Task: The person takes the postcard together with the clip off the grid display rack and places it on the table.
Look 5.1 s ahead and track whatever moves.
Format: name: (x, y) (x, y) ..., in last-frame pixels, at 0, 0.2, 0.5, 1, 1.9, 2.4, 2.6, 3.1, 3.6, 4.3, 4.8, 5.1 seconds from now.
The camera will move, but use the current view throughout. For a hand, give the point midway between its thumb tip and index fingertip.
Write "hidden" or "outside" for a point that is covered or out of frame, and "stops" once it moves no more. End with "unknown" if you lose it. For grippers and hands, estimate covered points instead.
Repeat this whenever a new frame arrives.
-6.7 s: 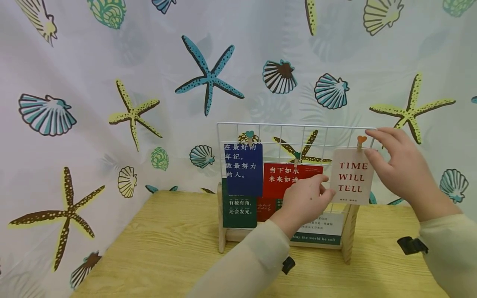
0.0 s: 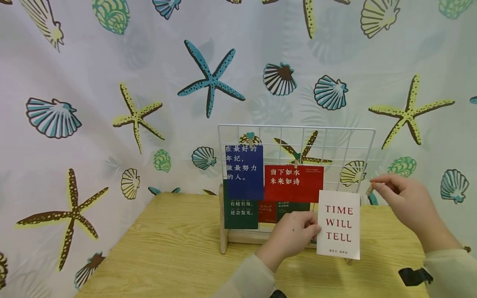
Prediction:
white TIME WILL TELL postcard: (339, 224) (337, 225) (337, 229) (338, 235) (337, 248) (336, 254) (336, 258) (334, 261) (332, 266) (331, 274) stops
wooden clip with orange heart: (370, 189) (369, 192) (370, 196) (372, 205) (369, 223) (368, 230) (369, 232) (366, 236) (364, 242) (362, 251) (361, 259) (360, 263)
left hand: (300, 222) (298, 223) (298, 227) (298, 233) (298, 243) (298, 249) (297, 252) (296, 253) (295, 257) (296, 263) stops
right hand: (347, 180) (346, 183) (347, 185) (348, 193) (344, 210) (344, 216) (344, 217) (341, 221) (338, 228) (336, 234) (335, 240) (334, 245)

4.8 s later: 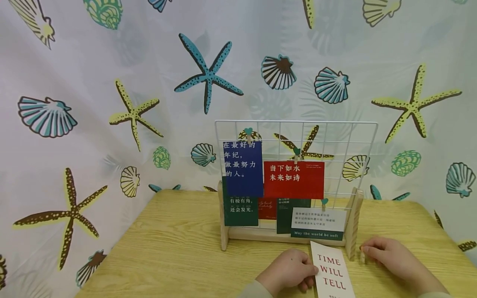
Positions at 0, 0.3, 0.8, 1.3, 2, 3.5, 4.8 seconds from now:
left hand: (295, 261) (295, 260) (295, 259) (294, 257) (291, 244) (284, 228) (281, 216)
right hand: (336, 237) (335, 241) (336, 239) (337, 235) (338, 226) (337, 217) (325, 212)

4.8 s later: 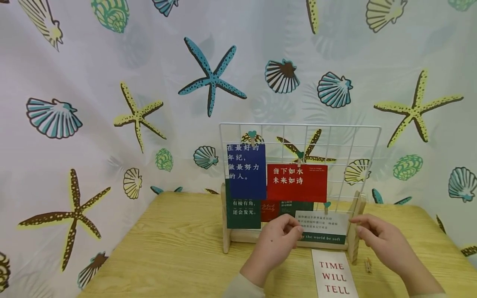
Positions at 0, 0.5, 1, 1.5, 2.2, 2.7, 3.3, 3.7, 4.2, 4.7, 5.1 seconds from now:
left hand: (284, 219) (274, 206) (267, 195) (261, 189) (253, 184) stops
right hand: (328, 215) (319, 202) (318, 194) (311, 183) (297, 169) (287, 158) (279, 154) stops

